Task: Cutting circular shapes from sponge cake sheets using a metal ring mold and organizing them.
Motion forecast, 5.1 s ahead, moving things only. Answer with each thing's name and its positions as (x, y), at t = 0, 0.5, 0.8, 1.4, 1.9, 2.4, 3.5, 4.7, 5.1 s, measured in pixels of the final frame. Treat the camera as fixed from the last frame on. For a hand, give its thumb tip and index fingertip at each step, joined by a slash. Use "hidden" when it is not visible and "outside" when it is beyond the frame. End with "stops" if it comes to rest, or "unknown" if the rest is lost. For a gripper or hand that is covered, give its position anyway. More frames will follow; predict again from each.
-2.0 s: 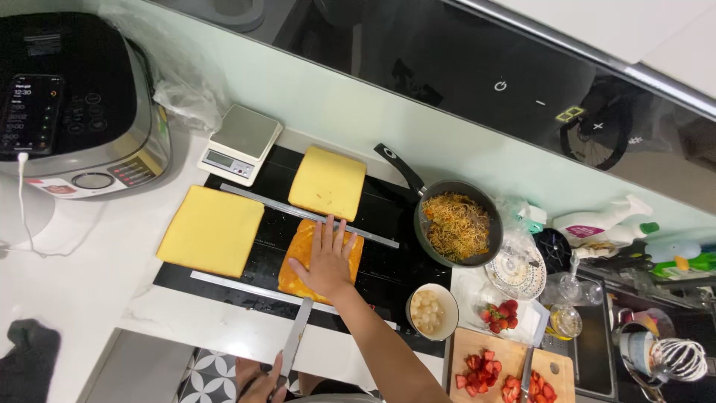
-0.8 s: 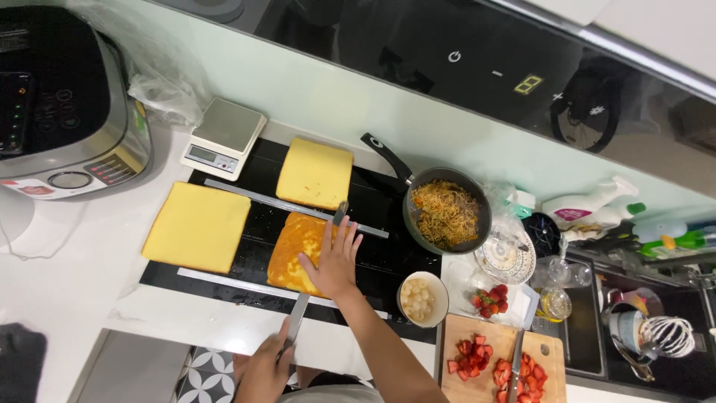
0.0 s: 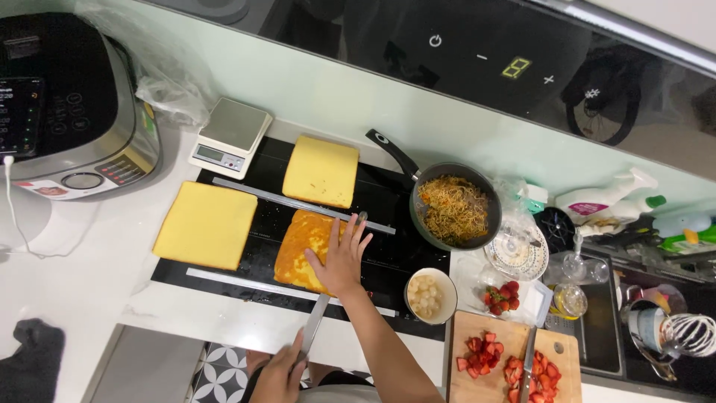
long serrated bread knife: (318, 313) (323, 319) (337, 319) (78, 321) (87, 299) (87, 299) (87, 299) hidden hidden
browned sponge cake top layer: (313, 253) (313, 253) (313, 253) (320, 256) (325, 256) (327, 255) (366, 264) (436, 280) (436, 280)
left hand: (305, 358)/(304, 324) (309, 368)/(308, 334) (294, 381)/(299, 342) outside/(30, 390) (285, 264)/(286, 254) (296, 254)/(293, 247) (285, 251)/(277, 241) (448, 344)/(448, 345) (636, 350)/(629, 344)
right hand: (307, 251)/(340, 220) (306, 252)/(338, 220) (308, 251)/(340, 217) (352, 257)/(363, 252) (350, 257)/(361, 255) (342, 257)/(348, 250) (386, 246)/(379, 242) (665, 365)/(655, 371) (662, 334)/(657, 333)

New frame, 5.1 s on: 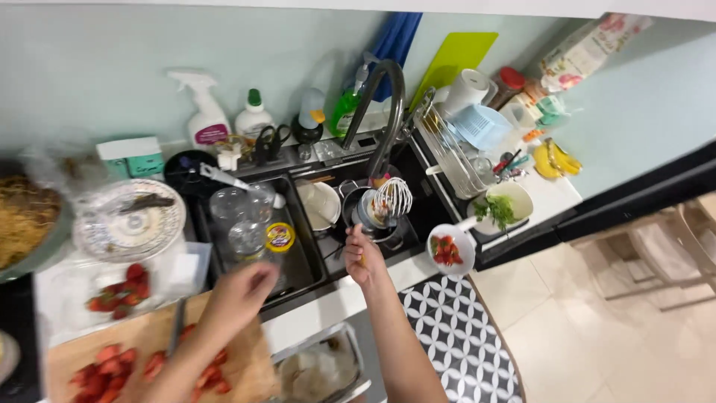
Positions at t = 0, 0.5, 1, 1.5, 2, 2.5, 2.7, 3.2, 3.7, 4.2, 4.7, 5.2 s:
left hand: (269, 277)/(270, 271) (319, 191)/(326, 172) (351, 200)/(342, 201) (372, 206)/(364, 200) (339, 213)/(328, 217) (361, 212)/(343, 206) (357, 215)/(338, 202) (368, 210)/(353, 207) (341, 210)/(323, 216) (361, 215)/(347, 217) (378, 210)/(363, 213) (374, 234)/(367, 237)
right hand: (356, 229)/(349, 232) (365, 193)/(354, 208) (339, 189)/(320, 198) (340, 198)/(319, 205) (333, 202)/(308, 214) (335, 209)/(318, 213) (341, 206)/(323, 205) (297, 213)/(274, 233) (284, 209)/(269, 224) (347, 207)/(331, 216) (364, 204)/(340, 207) (338, 227)/(334, 234)

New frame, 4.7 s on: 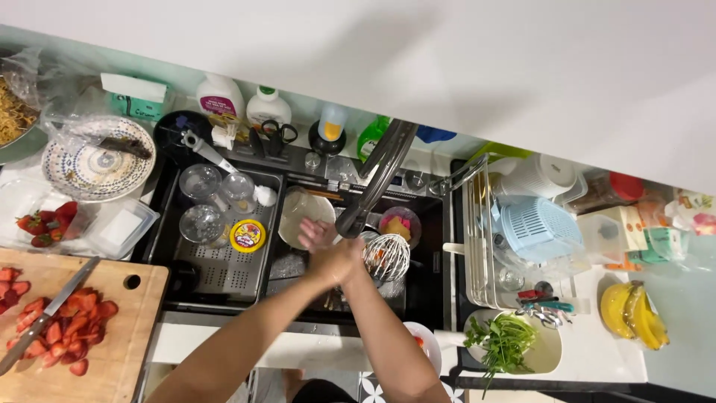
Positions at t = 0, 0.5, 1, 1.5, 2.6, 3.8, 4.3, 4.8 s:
blue hand towel: (436, 134) (436, 134) (436, 134) (436, 134) (440, 126) (416, 165) hidden hidden
left hand: (356, 238)/(344, 235) (342, 263)/(334, 263) (340, 247)/(321, 232) (324, 246)/(323, 240) (435, 226)/(432, 185) unknown
right hand: (347, 225)/(321, 219) (328, 241)/(318, 246) (351, 221)/(336, 230) (341, 206)/(336, 205) (471, 123)/(466, 115) unknown

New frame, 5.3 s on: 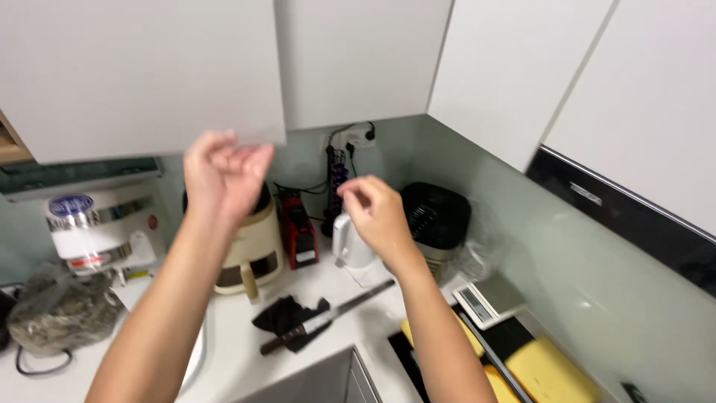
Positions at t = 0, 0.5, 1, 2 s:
white cabinet door: (140, 73) outside hidden hidden
white cabinet door: (358, 62) (363, 41) (472, 77) (490, 81)
left hand: (225, 136)/(238, 141) outside (181, 312)/(183, 319) (347, 49)/(356, 36)
right hand: (346, 195)/(342, 192) (271, 115)/(275, 101) (470, 150)/(481, 136) (495, 157)/(500, 153)

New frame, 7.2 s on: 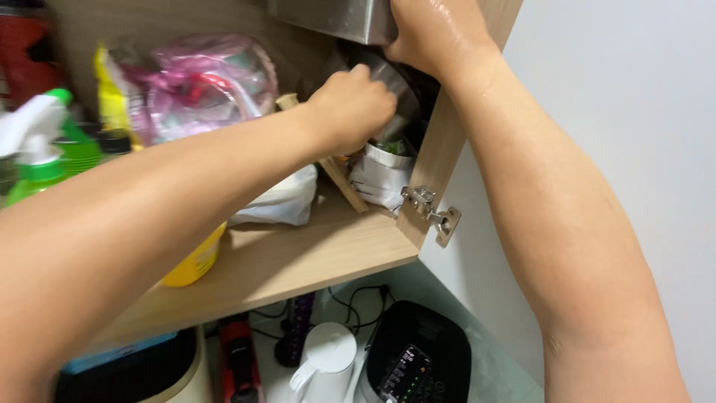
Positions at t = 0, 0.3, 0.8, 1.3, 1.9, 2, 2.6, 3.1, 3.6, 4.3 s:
small metal ring mold: (386, 95) (326, 131) (305, 388) outside outside outside outside outside outside outside
large metal ring mold: hidden (322, 127) (288, 390) outside outside outside stops
square metal cake mold: (333, 17) (364, 38) (427, 91) hidden hidden hidden hidden hidden hidden hidden
left hand: (357, 124)/(366, 118) (295, 205)/(314, 188) outside outside outside outside outside outside outside outside
right hand: (389, 40)/(395, 8) (383, 92)/(398, 38) (447, 104)/(431, 121) outside outside outside outside outside outside outside

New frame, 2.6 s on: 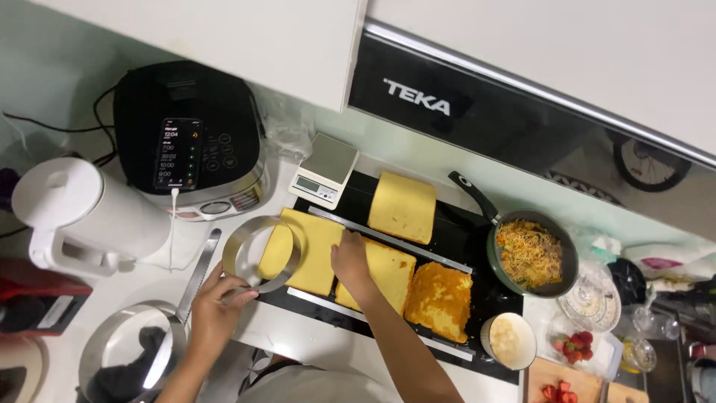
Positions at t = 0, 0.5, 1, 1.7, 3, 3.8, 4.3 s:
small metal ring mold: (262, 254) (288, 238) (311, 236) (318, 237) (321, 235) (287, 234) (241, 266)
left hand: (255, 292)/(246, 285) (274, 271)/(266, 263) (290, 259)/(287, 252) (297, 259)/(292, 253) (294, 236)/(294, 234) (258, 251)/(257, 252) (212, 279)/(208, 278)
right hand: (333, 245)/(341, 234) (325, 248)/(340, 250) (344, 257)/(353, 264) (346, 244)/(346, 243) (285, 252)/(297, 211) (345, 215)/(347, 213) (315, 233)/(325, 231)

